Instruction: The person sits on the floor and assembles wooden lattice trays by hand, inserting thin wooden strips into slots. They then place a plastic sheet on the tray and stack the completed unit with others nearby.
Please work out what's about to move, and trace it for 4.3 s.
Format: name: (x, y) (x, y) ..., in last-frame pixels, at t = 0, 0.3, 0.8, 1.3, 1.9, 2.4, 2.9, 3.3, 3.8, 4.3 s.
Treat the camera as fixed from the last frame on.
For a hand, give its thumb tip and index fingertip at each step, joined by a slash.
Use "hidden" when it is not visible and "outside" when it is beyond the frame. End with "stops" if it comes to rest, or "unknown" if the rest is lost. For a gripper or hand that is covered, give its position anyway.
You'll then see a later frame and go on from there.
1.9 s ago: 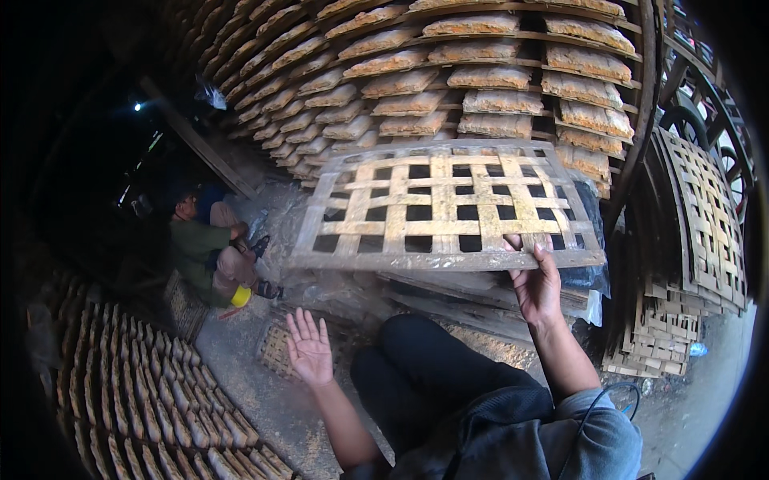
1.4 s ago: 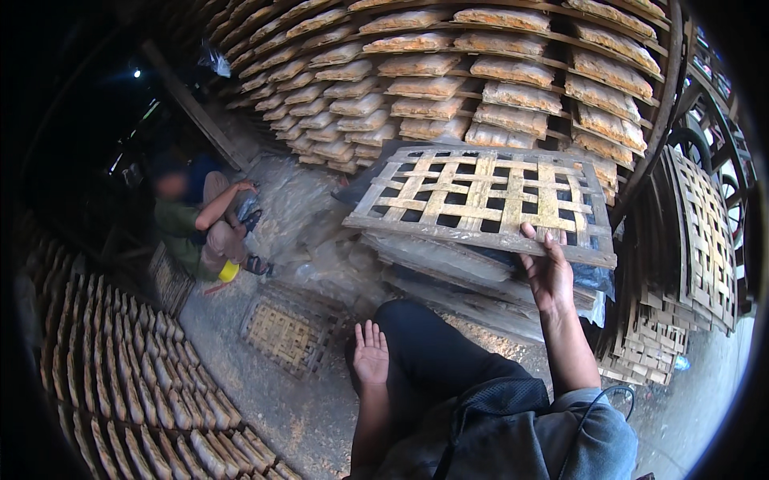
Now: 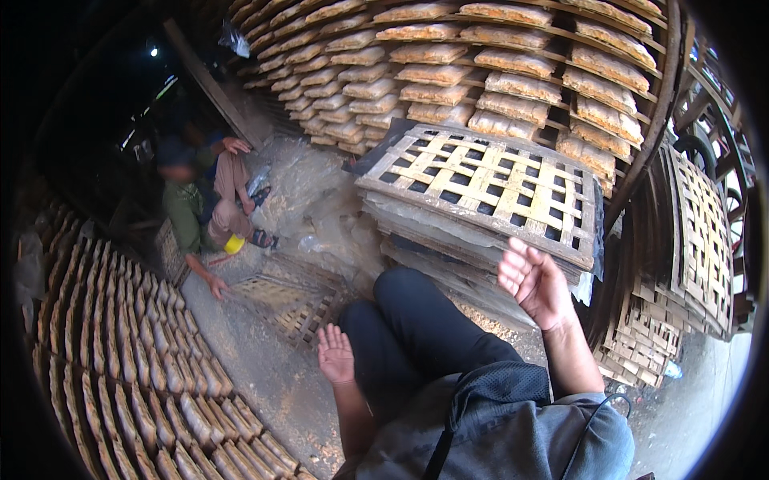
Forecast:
woven bamboo lattice tray: hidden (288, 299) (288, 299) (288, 299) (288, 299) (288, 299) (288, 299) (285, 298) (257, 276) (303, 285)
left hand: (317, 345)/(319, 329) (345, 422)/(352, 417) (357, 444)/(366, 438) (238, 428)/(232, 397) (342, 300)/(336, 300) (331, 302)/(328, 303) (301, 294)/(295, 292) (300, 300)/(294, 298) (284, 272)/(268, 261) (291, 270)/(275, 261)
right hand: (532, 250)/(508, 243) (487, 321)/(485, 322) (496, 342)/(493, 342) (464, 296)/(457, 299) (324, 307)/(314, 305) (337, 324)/(328, 319) (324, 320)/(313, 315) (298, 319)/(290, 312) (257, 266)/(259, 261) (300, 285)/(296, 275)

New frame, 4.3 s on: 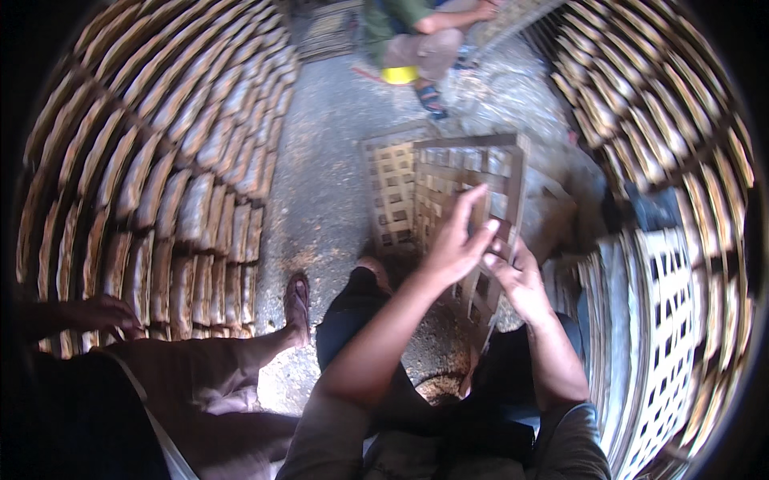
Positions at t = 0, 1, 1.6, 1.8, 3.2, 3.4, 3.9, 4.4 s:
woven bamboo lattice tray: (463, 222) (422, 302) (420, 286) (419, 288) (426, 287) (423, 285) (431, 285) (429, 288)
left hand: (492, 223)/(482, 186) (432, 277)/(434, 255) (433, 275)/(433, 250) (438, 277)/(437, 254) (455, 277)/(455, 257) (452, 272)/(453, 255) (461, 265)/(460, 249) (461, 268)/(461, 251)
right hand: (486, 256)/(488, 230) (423, 300)/(423, 280) (461, 217)/(468, 199) (453, 215)/(462, 198) (462, 231)/(475, 201) (464, 233)/(475, 196) (471, 222)/(479, 201) (461, 223)/(472, 205)

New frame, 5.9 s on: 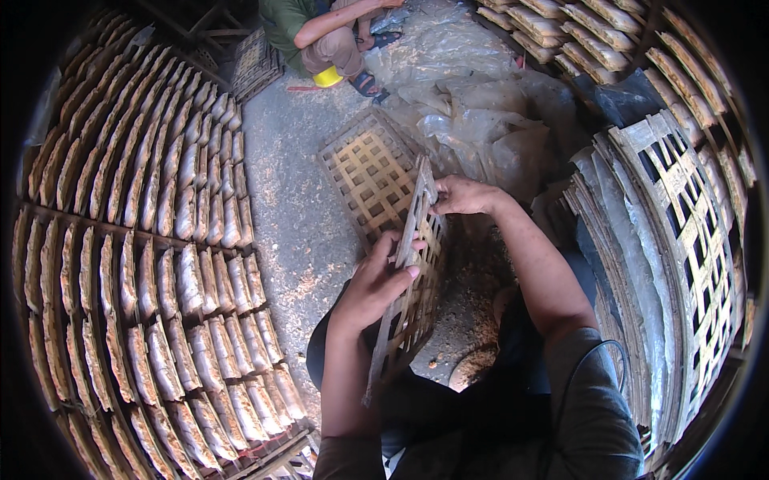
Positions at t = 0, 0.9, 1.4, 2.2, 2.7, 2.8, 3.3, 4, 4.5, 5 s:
woven bamboo lattice tray: (411, 276) (399, 284) (400, 284) (401, 278) (403, 272) (403, 272) (403, 274) (394, 285) (392, 285) (382, 293)
left hand: (414, 271)/(414, 240) (362, 241)/(362, 222) (367, 244)/(365, 221) (379, 242)/(378, 217) (388, 242)/(384, 213) (389, 244)/(384, 211) (393, 247)/(388, 213) (370, 275)/(373, 237) (360, 270)/(364, 234) (340, 278)/(347, 248)
right hand: (431, 215)/(426, 203) (411, 231)/(410, 224) (414, 227)/(409, 221) (422, 220)/(417, 216) (420, 206)/(418, 205) (421, 206)/(419, 206) (421, 205)/(412, 200) (422, 244)/(427, 230) (424, 229)/(423, 225) (417, 253)/(418, 245)

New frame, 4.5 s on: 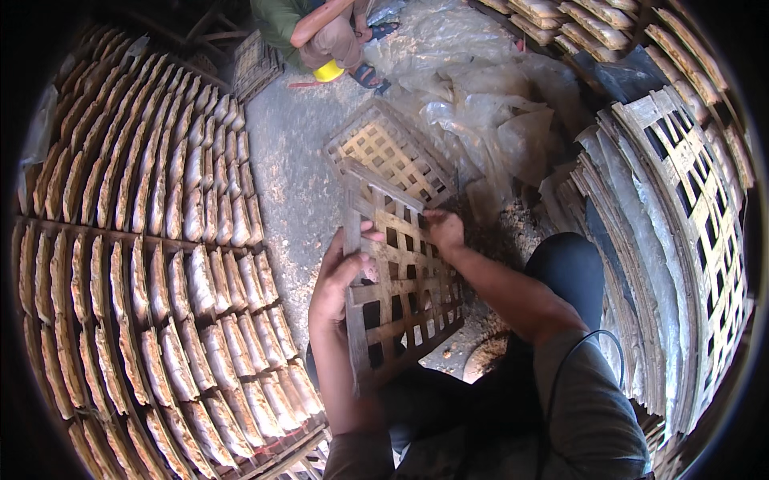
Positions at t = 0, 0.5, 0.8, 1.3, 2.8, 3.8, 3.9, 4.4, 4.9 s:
woven bamboo lattice tray: (400, 276) (391, 284) (391, 279) (405, 274) (383, 254) (381, 258) (379, 252) (378, 246) (367, 250)
left hand: (364, 262)/(367, 226) (345, 271)/(351, 240) (346, 270)/(354, 241) (377, 296)/(384, 262) (362, 273)/(351, 290) (359, 275)/(350, 291) (362, 275)/(354, 291) (363, 274)/(357, 286) (359, 272)/(353, 284)
right hand: (431, 218)/(430, 215) (426, 242)/(426, 235) (424, 236)/(426, 230) (430, 218)/(444, 211) (441, 278)/(443, 277) (421, 293)/(426, 291) (415, 299)/(419, 298) (430, 287)/(426, 282) (410, 297)/(410, 291)

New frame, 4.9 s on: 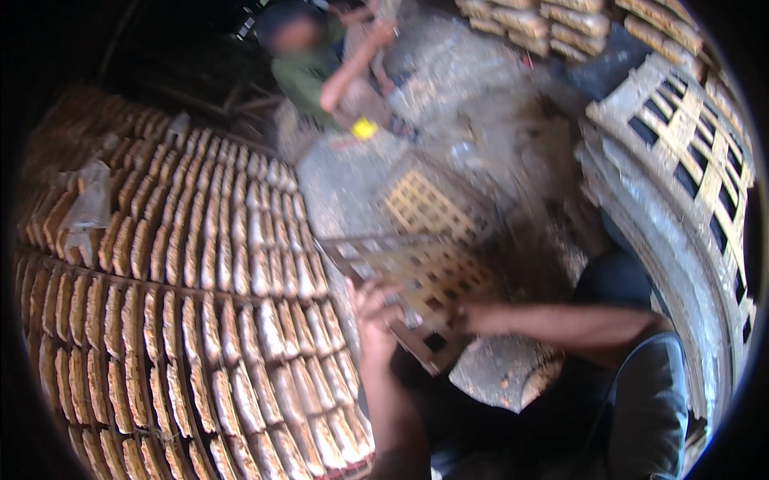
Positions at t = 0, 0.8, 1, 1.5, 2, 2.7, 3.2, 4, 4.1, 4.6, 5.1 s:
right hand: (457, 327)/(459, 322) (458, 338)/(456, 334) (461, 335)/(458, 331) (515, 283)/(517, 279) (486, 307)/(489, 301) (477, 308)/(479, 303) (480, 312)/(478, 309) (479, 300)/(477, 299) (486, 280)/(487, 277) (497, 292)/(496, 290) (487, 290)/(490, 290)

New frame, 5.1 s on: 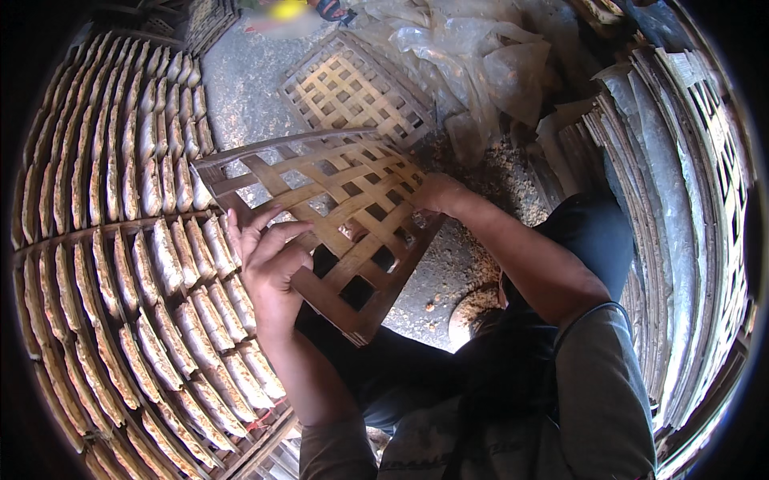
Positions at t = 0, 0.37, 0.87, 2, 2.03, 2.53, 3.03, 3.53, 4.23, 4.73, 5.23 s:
woven bamboo lattice tray: (339, 214) (336, 212) (328, 220) (360, 222) (360, 220) (368, 214) (367, 212) (372, 214) (362, 209) (360, 205) (366, 204)
left hand: (312, 252)/(299, 268) (304, 254)/(297, 268) (249, 227)/(237, 199) (319, 272)/(283, 223) (321, 273)/(285, 225) (320, 254)/(287, 208) (328, 254)/(296, 205) (336, 259)/(297, 212) (326, 245)/(298, 201) (324, 240)/(293, 197) (331, 259)/(293, 215)
right hand: (416, 206)/(419, 207) (413, 212)/(417, 214) (406, 231)/(405, 229) (396, 149)/(380, 122) (397, 147)/(383, 119) (395, 147)/(369, 129) (404, 131)/(389, 111) (398, 129)/(376, 112) (373, 129)/(366, 134) (404, 125)/(405, 120) (375, 112)/(376, 88)

